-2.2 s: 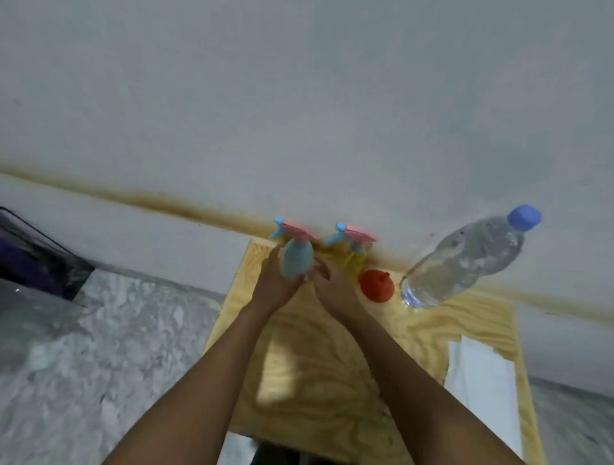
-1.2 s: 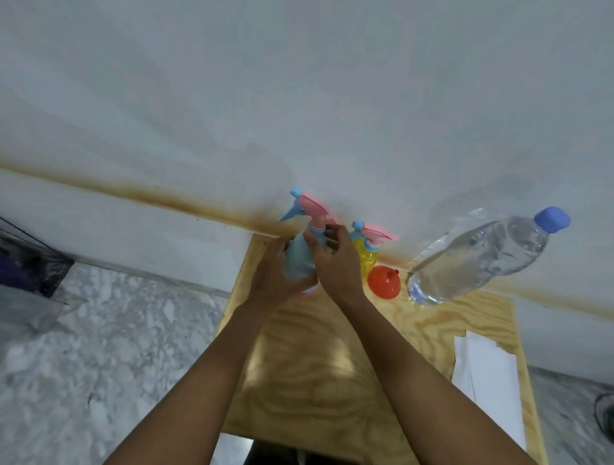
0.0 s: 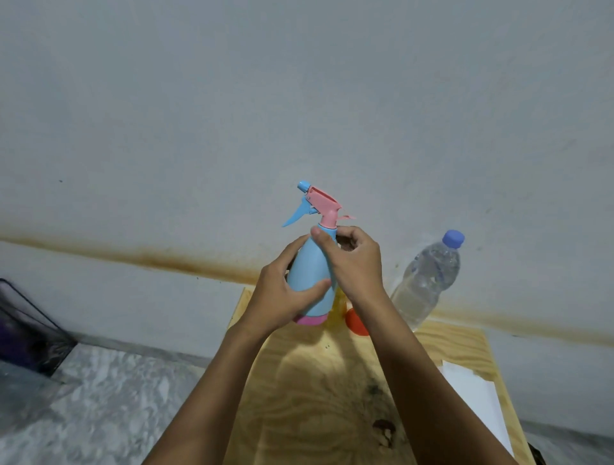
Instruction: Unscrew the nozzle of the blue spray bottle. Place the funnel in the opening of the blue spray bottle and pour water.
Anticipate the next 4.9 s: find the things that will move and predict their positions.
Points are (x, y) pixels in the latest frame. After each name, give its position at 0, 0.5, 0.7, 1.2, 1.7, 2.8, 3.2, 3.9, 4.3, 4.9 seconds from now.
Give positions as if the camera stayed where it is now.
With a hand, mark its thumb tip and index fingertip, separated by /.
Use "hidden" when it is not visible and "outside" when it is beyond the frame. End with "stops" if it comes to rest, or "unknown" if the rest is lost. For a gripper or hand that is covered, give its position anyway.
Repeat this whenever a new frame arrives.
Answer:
blue spray bottle body: (312, 275) (307, 276) (307, 273) (305, 268) (305, 267) (303, 265) (307, 282) (303, 348) (315, 367) (323, 370)
pink and blue spray nozzle: (322, 204) (317, 206) (320, 203) (330, 199) (322, 200) (322, 201) (374, 183) (375, 292) (361, 344) (356, 362)
left hand: (330, 278)/(313, 235) (319, 276)/(305, 234) (323, 271)/(308, 229) (324, 268)/(303, 226) (326, 274)/(302, 227) (325, 272)/(303, 229) (322, 293)/(302, 250) (319, 367)/(300, 329) (331, 389)/(311, 349) (336, 386)/(322, 350)
right hand: (314, 229)/(324, 230) (306, 230)/(315, 220) (312, 227)/(319, 221) (313, 219)/(317, 213) (307, 220)/(325, 215) (307, 218)/(315, 218) (349, 196)/(350, 191) (362, 302)/(366, 304) (355, 353)/(363, 352) (353, 372)/(365, 373)

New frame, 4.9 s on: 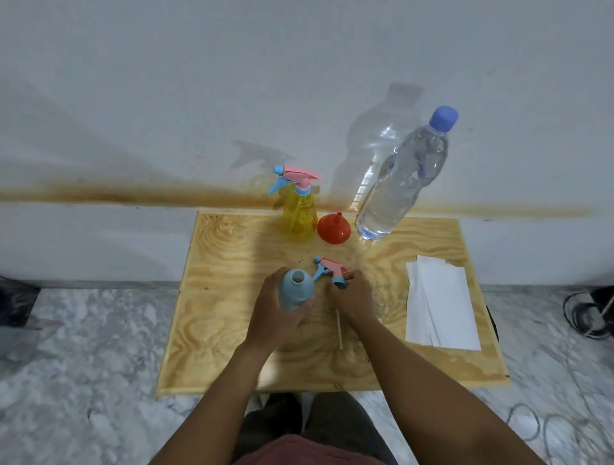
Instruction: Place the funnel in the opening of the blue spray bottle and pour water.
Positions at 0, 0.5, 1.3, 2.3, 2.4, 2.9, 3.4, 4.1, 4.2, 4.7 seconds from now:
blue spray bottle body: (296, 290) (299, 290) (301, 290) (307, 299) (307, 299) (307, 299) (307, 299) (308, 302) (309, 303) (319, 300)
red funnel: (334, 228) (334, 228) (341, 226) (375, 273) (370, 283) (343, 299) (333, 299) (326, 290) (325, 290) (336, 280)
left hand: (312, 302)/(293, 270) (316, 304)/(294, 271) (319, 303)/(296, 272) (325, 295)/(292, 251) (323, 281)/(301, 244) (288, 267)/(289, 279) (291, 269)/(295, 282) (304, 303)/(294, 278) (317, 306)/(304, 283) (324, 300)/(309, 278)
right hand: (329, 283)/(341, 281) (340, 263)/(348, 262) (342, 219)/(339, 215) (368, 229)/(359, 239) (358, 231)/(349, 244) (340, 241)/(326, 248) (339, 260)/(332, 265) (337, 263)/(335, 273) (337, 263)/(336, 274) (352, 256)/(349, 262)

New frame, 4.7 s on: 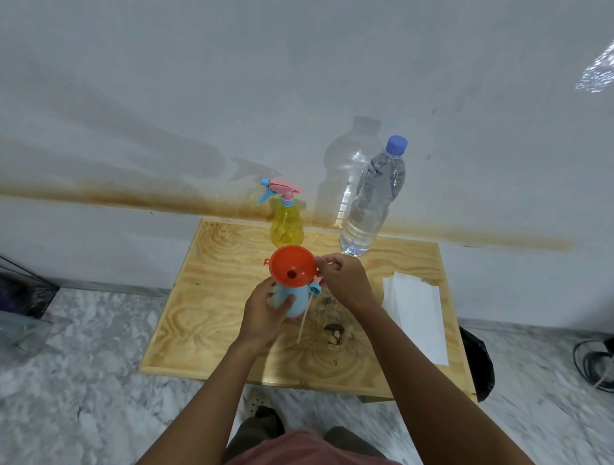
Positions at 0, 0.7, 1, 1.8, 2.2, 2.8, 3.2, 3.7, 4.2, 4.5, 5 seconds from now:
clear plastic water bottle: (373, 201) (373, 201) (375, 201) (383, 251) (379, 264) (387, 271) stops
blue bottle cap: (396, 146) (396, 146) (394, 147) (405, 191) (402, 214) (422, 218) (417, 217) (423, 214) (421, 214) (423, 214) (467, 210)
left hand: (295, 296)/(285, 277) (382, 184)/(356, 160) (405, 182)/(386, 163) (405, 234)/(396, 209) (404, 255)/(385, 215) (425, 252)/(406, 222) (430, 252)/(410, 222) (418, 251)/(408, 219) (418, 251)/(404, 222) (419, 251)/(405, 225) (423, 251)/(407, 222)
right hand: (319, 257)/(318, 263) (382, 205)/(397, 188) (369, 198)/(388, 178) (381, 245)/(402, 221) (378, 265)/(399, 238) (415, 221)/(422, 202) (400, 218)/(408, 206) (403, 216)/(412, 207) (401, 220)/(401, 204) (401, 224)/(400, 187) (445, 220)/(445, 195)

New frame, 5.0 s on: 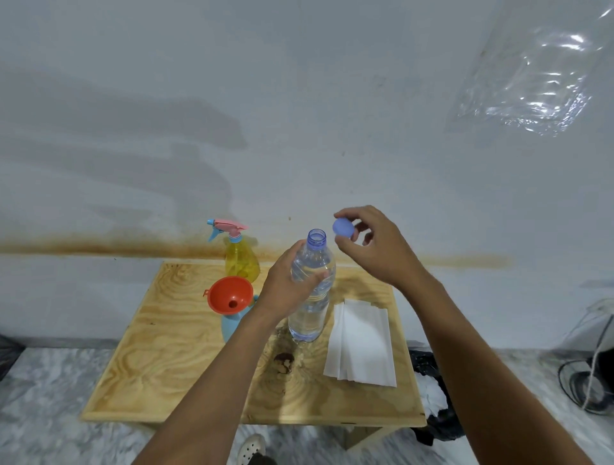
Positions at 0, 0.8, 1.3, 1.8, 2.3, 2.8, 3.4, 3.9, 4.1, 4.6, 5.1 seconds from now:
clear plastic water bottle: (311, 290) (310, 286) (310, 286) (310, 284) (311, 283) (309, 288) (291, 327) (302, 345) (299, 349) (300, 357) (301, 359)
blue bottle cap: (342, 227) (312, 361) stops
left hand: (330, 268)/(319, 245) (326, 272)/(319, 248) (328, 272)/(313, 245) (323, 273)/(312, 238) (319, 265)/(308, 234) (211, 284)/(200, 277) (211, 288)/(216, 282) stops
right hand: (338, 238)/(336, 218) (310, 358)/(315, 356) (317, 296)/(344, 267) (294, 288)/(322, 251) (299, 273)/(320, 246) (292, 270)/(303, 231) (268, 293)/(274, 264) (270, 311)/(270, 287) (265, 312)/(265, 299) (261, 315)/(258, 298) (261, 315)/(258, 297)

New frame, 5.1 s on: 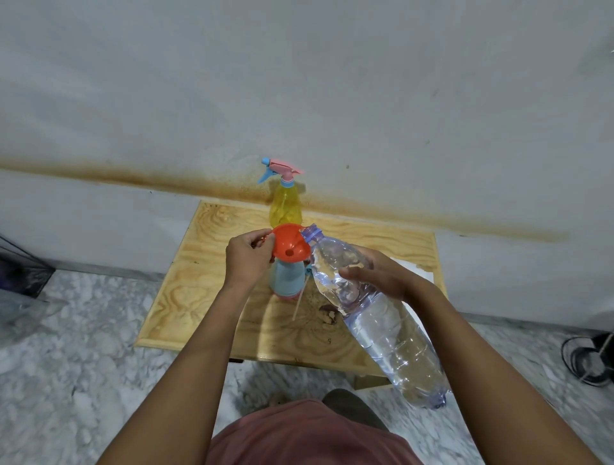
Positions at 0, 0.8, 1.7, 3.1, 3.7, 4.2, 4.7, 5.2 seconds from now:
red funnel: (290, 244) (290, 244) (290, 243) (291, 242) (291, 242) (291, 242) (291, 244) (309, 237)
clear plastic water bottle: (375, 317) (377, 320) (380, 318) (363, 263) (365, 223) (369, 222) (369, 214) (369, 214)
left hand: (271, 234)/(271, 229) (269, 235)/(270, 229) (270, 234)/(270, 228) (270, 234)/(269, 229) (271, 234)/(270, 229) (270, 235)/(270, 231) (271, 235)/(271, 232) (284, 264)/(275, 240)
right hand: (336, 269)/(325, 249) (338, 274)/(330, 257) (339, 267)/(330, 256) (356, 228)/(363, 197) (351, 204)/(390, 180) (351, 215)/(398, 203) (305, 240)/(310, 244) (329, 239)/(329, 240)

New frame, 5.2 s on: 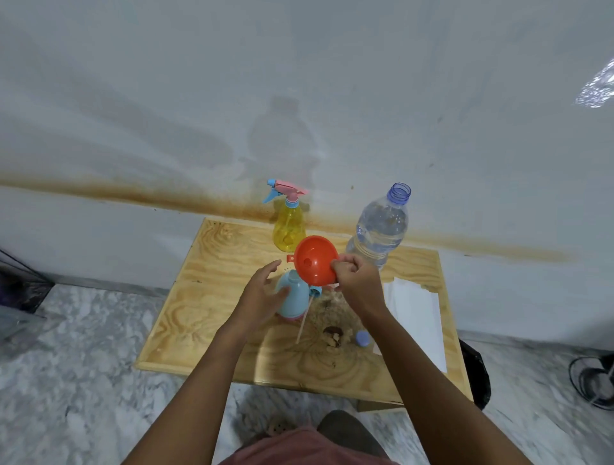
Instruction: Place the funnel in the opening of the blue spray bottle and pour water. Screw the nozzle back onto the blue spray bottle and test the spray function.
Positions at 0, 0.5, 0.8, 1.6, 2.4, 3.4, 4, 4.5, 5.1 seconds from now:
blue spray bottle body: (293, 294) (293, 293) (294, 294) (292, 293) (291, 291) (281, 290) (284, 281) (288, 271) (295, 253)
pink and blue spray nozzle: (316, 290) (316, 290) (316, 290) (316, 290) (312, 274) (314, 232) (357, 166) (352, 152) (315, 182)
red funnel: (316, 261) (338, 304) (332, 312) (334, 310) (334, 315) stops
left hand: (289, 286)/(280, 261) (298, 288)/(293, 269) (298, 288)/(292, 269) (297, 288)/(290, 269) (303, 305)/(285, 272) (296, 301)/(277, 269) (300, 292)/(287, 257) (308, 278)/(292, 242) (316, 253)/(303, 220)
right hand: (335, 261)/(334, 262) (353, 312)/(352, 310) (349, 327)/(348, 319) (332, 302)/(339, 290) (314, 286)/(319, 283) (313, 250)/(322, 242) (341, 194)/(344, 182) (332, 178)/(340, 169) (305, 210)/(313, 197)

